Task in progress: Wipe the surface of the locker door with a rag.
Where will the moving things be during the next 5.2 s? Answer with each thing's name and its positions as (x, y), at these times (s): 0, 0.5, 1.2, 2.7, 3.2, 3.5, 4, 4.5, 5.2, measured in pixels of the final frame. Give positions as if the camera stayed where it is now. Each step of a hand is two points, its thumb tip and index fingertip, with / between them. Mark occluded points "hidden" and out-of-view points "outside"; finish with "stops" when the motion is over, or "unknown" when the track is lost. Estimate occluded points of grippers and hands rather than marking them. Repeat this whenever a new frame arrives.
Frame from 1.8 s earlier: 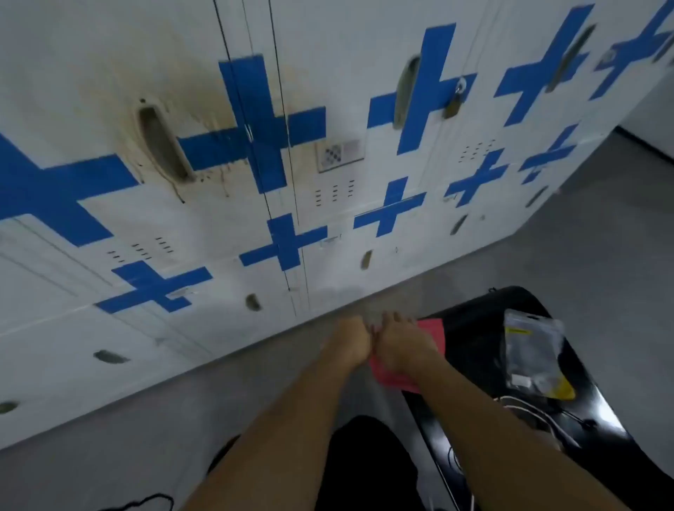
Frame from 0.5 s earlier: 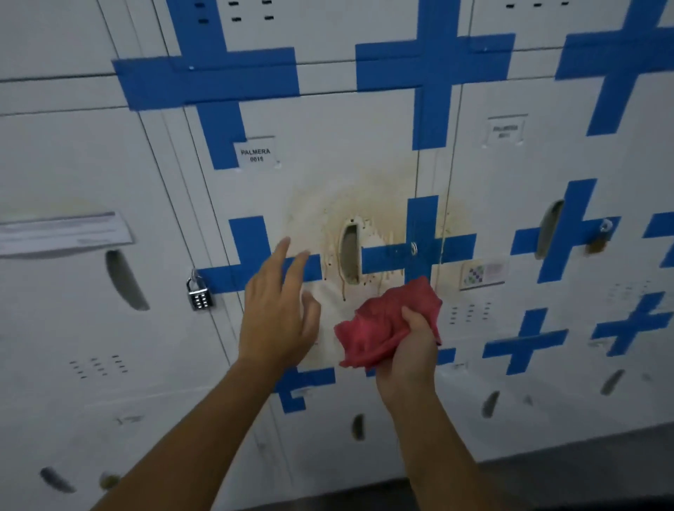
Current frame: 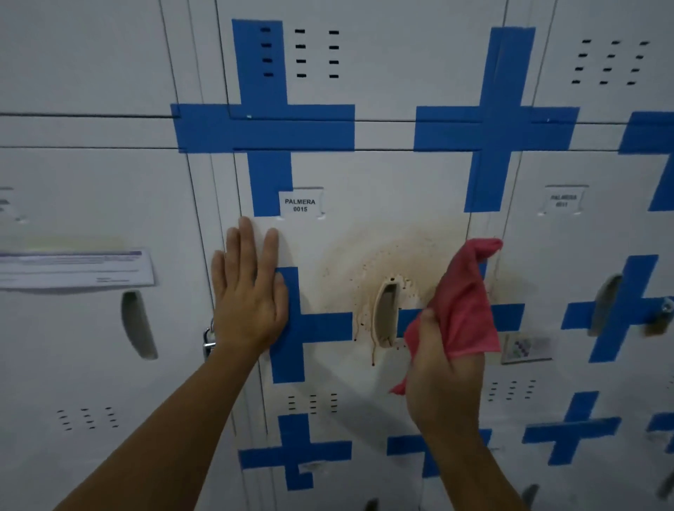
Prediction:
red cloth rag: (461, 311) (348, 257) (358, 246) (385, 231) (418, 220) (465, 219) (455, 217) (431, 240) (441, 212)
left hand: (275, 274)/(263, 228) (282, 275)/(263, 229) (282, 276)/(265, 229) (327, 221)/(321, 169) stops
right hand: (423, 311)/(422, 317) (299, 289)/(326, 242) (328, 281)/(349, 225) (338, 256)/(385, 202) (367, 239)/(421, 189) (427, 239)/(467, 188) (417, 240)/(456, 189) (389, 265)/(423, 214) (394, 230)/(431, 177)

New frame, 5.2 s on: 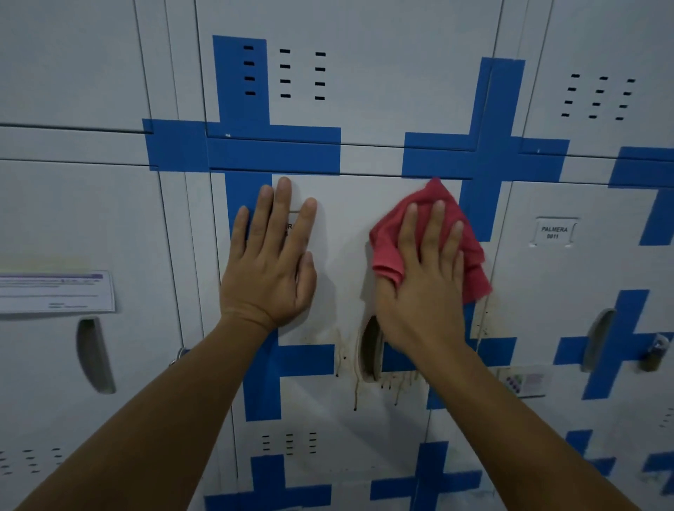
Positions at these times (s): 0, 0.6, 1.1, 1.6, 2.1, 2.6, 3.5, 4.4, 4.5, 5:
red cloth rag: (429, 242) (422, 245) (430, 252) (424, 256) (358, 256) (336, 378) (340, 320) (324, 346) stops
left hand: (305, 248)/(301, 193) (306, 249)/(300, 193) (305, 248)/(299, 192) (307, 250)/(303, 194) (276, 302)/(267, 255) stops
right hand: (379, 260)/(418, 205) (369, 266)/(413, 211) (382, 272)/(422, 219) (379, 279)/(417, 226) (305, 281)/(345, 219) (289, 412)/(319, 355) (298, 330)/(350, 284) (289, 360)/(330, 314) (289, 356)/(331, 311) (280, 354)/(319, 313)

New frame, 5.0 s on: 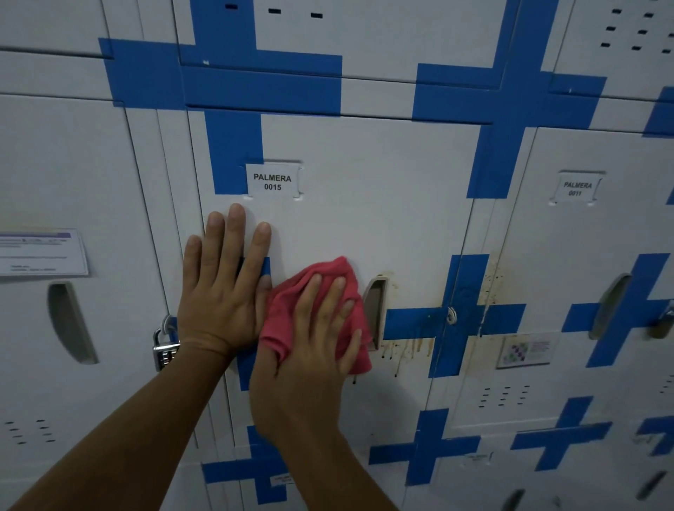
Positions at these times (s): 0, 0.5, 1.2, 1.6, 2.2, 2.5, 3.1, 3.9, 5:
red cloth rag: (318, 312) (372, 288) (347, 305) (382, 307) (336, 310) (335, 368) (330, 312) (369, 376) (385, 374)
left hand: (268, 269)/(254, 216) (267, 271)/(255, 217) (266, 270)/(252, 216) (268, 271)/(254, 215) (268, 270)/(256, 217) (265, 270)/(252, 216) (267, 269)/(253, 217) (313, 295)/(297, 244) (317, 301)/(299, 251)
right hand: (275, 320)/(317, 278) (348, 323)/(364, 261) (298, 345)/(325, 275) (358, 333)/(386, 277) (286, 337)/(329, 281) (290, 392)/(321, 345) (286, 336)/(326, 282) (333, 379)/(383, 352) (343, 368)/(414, 362)

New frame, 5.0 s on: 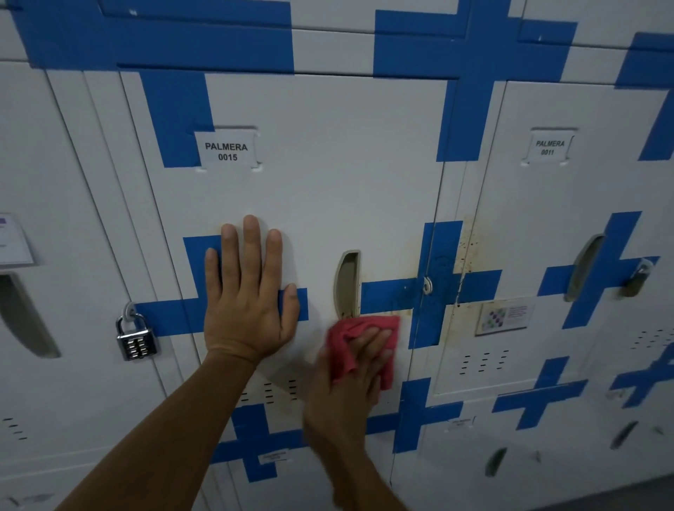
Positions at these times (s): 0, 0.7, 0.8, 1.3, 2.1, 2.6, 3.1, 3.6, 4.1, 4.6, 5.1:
red cloth rag: (362, 348) (433, 329) (410, 336) (464, 304) (453, 225) (434, 300) (375, 349) (378, 298) (379, 285) (373, 335) (374, 360)
right hand: (319, 345)/(390, 333) (393, 314)/(466, 319) (365, 320)/(442, 322) (448, 276)/(486, 297) (400, 232)/(451, 187) (424, 283)/(411, 292) (332, 346)/(386, 333) (332, 314)/(375, 266) (333, 309)/(372, 258) (335, 356)/(367, 306) (337, 383)/(359, 333)

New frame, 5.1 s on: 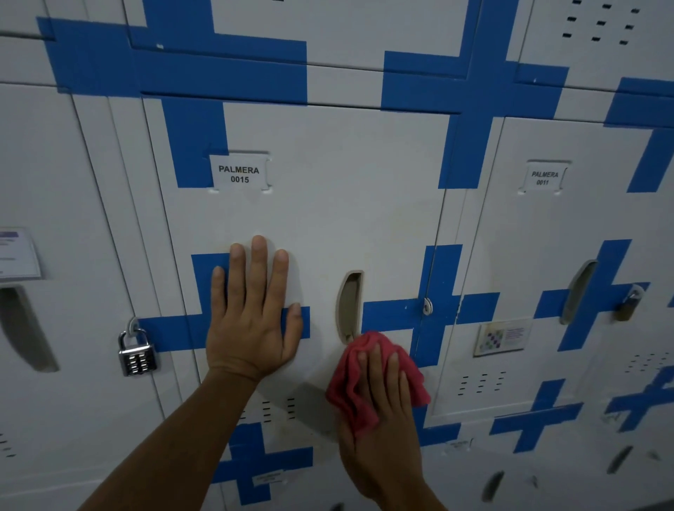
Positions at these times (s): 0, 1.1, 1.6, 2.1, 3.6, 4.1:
red cloth rag: (374, 379) (379, 314) (383, 369) (388, 295) (392, 268) (387, 306)
right hand: (336, 402)/(359, 351) (330, 325)/(387, 284) (346, 384)/(386, 338) (329, 319)/(376, 263) (338, 280)/(385, 230) (336, 320)/(384, 272)

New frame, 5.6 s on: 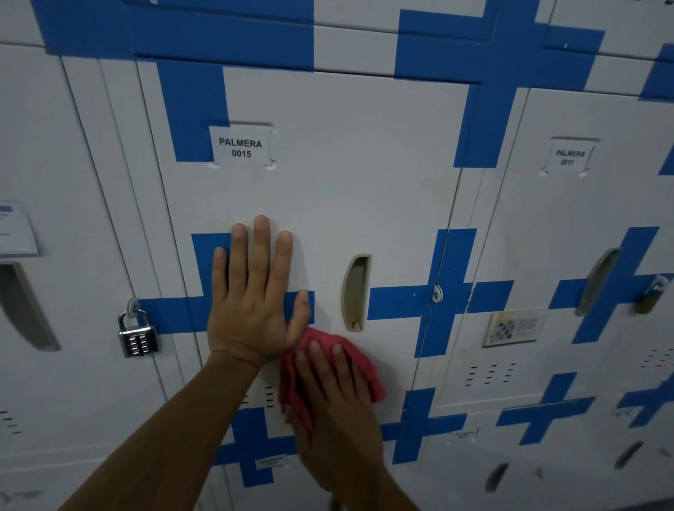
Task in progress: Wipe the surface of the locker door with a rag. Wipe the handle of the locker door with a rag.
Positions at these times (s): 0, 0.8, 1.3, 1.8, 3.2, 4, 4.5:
red cloth rag: (329, 374) (351, 301) (357, 307) (353, 375) (358, 314) (366, 338) (344, 302)
right hand: (291, 408)/(309, 349) (311, 321)/(340, 264) (321, 327)/(345, 277) (337, 380)/(373, 335) (324, 317)/(373, 269) (325, 369)/(359, 324) (310, 325)/(355, 276)

